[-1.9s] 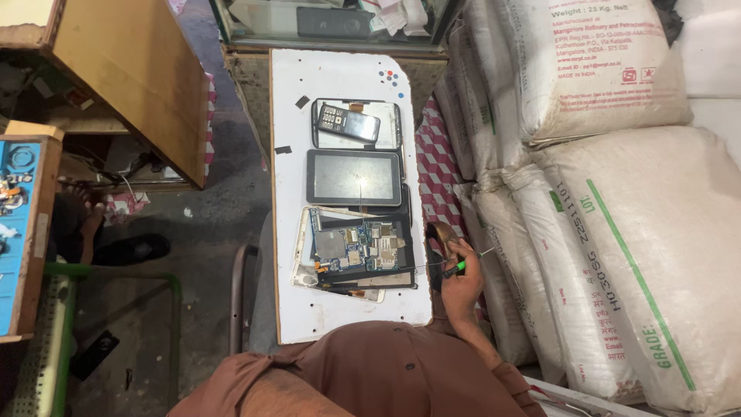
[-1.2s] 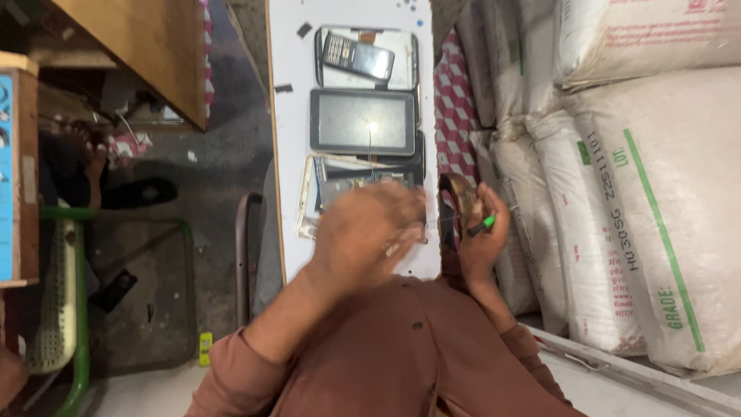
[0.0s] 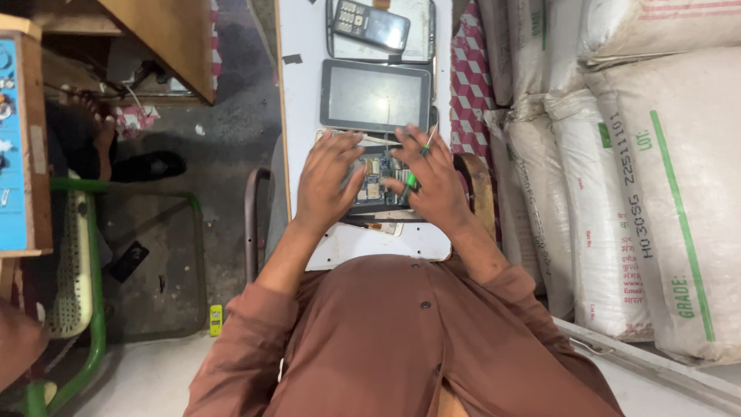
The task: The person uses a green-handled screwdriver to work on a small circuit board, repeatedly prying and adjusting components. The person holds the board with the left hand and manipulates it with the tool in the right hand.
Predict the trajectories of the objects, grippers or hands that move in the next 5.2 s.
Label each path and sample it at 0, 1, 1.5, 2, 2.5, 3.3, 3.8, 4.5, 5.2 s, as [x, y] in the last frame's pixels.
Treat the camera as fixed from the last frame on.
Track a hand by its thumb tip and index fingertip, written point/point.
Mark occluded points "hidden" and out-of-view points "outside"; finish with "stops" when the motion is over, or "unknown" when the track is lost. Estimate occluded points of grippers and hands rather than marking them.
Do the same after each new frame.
green-handled screwdriver: [413, 176] [426, 194] [426, 193] [425, 192] [424, 188] [433, 179] [421, 171] [427, 107] [434, 124]
blue circuit board with large square shield and orange ribbon: [361, 177] [360, 181] [355, 161] [365, 119] [370, 102] [367, 105] [362, 101] stops
teal circuit board with several small silver shields: [397, 176] [397, 176] [397, 176] [397, 176] [397, 176] [400, 169] [393, 163] [401, 101] [403, 102]
left hand: [371, 172]/[364, 144] [360, 217]/[356, 163] [363, 193]/[348, 145] [390, 141]/[354, 106] [384, 130]/[353, 92] [346, 131]/[332, 102] [343, 131]/[323, 112] [342, 137]/[329, 117] [338, 135]/[325, 120]
right hand: [385, 184]/[395, 155] [396, 211]/[405, 181] [398, 207]/[406, 182] [396, 207]/[401, 164] [395, 207]/[399, 165] [399, 205]/[408, 158] [391, 199]/[402, 158] [406, 141]/[404, 102] [405, 139]/[413, 113]

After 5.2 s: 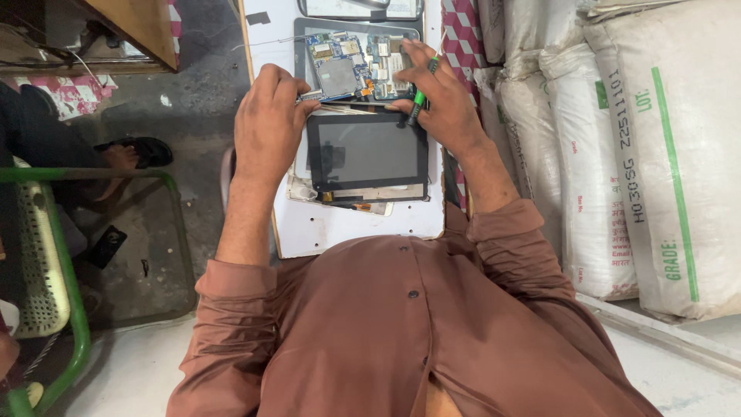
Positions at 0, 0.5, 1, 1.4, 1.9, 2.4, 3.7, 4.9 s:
green-handled screwdriver: [423, 89] [450, 105] [435, 120] [446, 105] [427, 100] [465, 127] [405, 158] [396, 158]
blue circuit board with large square shield and orange ribbon: [338, 67] [351, 74] [369, 88] [395, 110] [394, 125] [387, 102] [370, 124] [370, 113]
left hand: [319, 105]/[303, 89] [332, 120]/[317, 104] [338, 129]/[326, 128] [374, 155]/[362, 148] [363, 115]/[363, 104] [358, 115]/[357, 102] [348, 127]/[351, 110] [350, 117]/[356, 89]
right hand: [392, 107]/[400, 77] [419, 108]/[430, 65] [400, 117]/[411, 91] [406, 103]/[418, 78] [391, 121]/[388, 87] [467, 142]/[452, 85] [389, 154]/[388, 137] [382, 155]/[378, 137]

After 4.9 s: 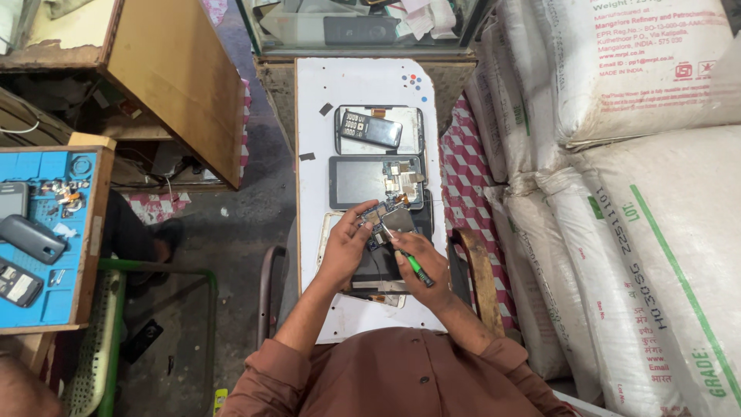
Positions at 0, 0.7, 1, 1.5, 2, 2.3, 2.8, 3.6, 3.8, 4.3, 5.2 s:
green-handled screwdriver: [410, 258] [410, 251] [410, 251] [414, 248] [412, 254] [409, 258] [407, 260] [417, 254] [420, 254] [425, 252] [428, 250]
right hand: [398, 256]/[394, 240] [399, 249]/[397, 233] [399, 247]/[397, 232] [404, 244]/[400, 230] [401, 247]/[399, 234] [399, 251]/[395, 236] [397, 252]/[392, 238] [403, 249]/[398, 233] [405, 248]/[401, 233] [412, 245]/[407, 230] [412, 244]/[410, 227]

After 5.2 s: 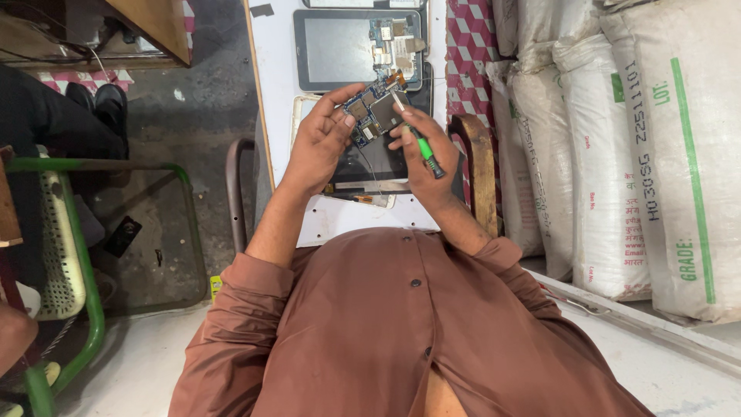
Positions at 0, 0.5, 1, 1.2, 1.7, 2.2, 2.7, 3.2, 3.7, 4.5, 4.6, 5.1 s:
green-handled screwdriver: [421, 141] [422, 141] [415, 145] [415, 148] [416, 153] [418, 153] [415, 154] [416, 154] [415, 156] stops
right hand: [404, 135]/[402, 114] [404, 136]/[401, 114] [399, 139]/[394, 122] [397, 142]/[392, 126] [400, 144]/[390, 130] stops

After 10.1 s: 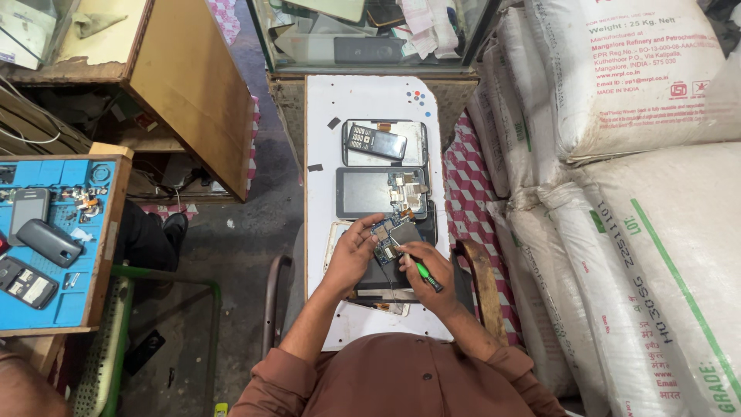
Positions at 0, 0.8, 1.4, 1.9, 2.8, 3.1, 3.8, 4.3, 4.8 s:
left hand: [377, 236]/[383, 218] [378, 235]/[383, 217] [378, 236]/[385, 217] [378, 240]/[382, 220] [370, 239]/[375, 221] [370, 239]/[375, 221] [374, 251]/[378, 231] [375, 244]/[381, 225] [376, 239]/[374, 228]

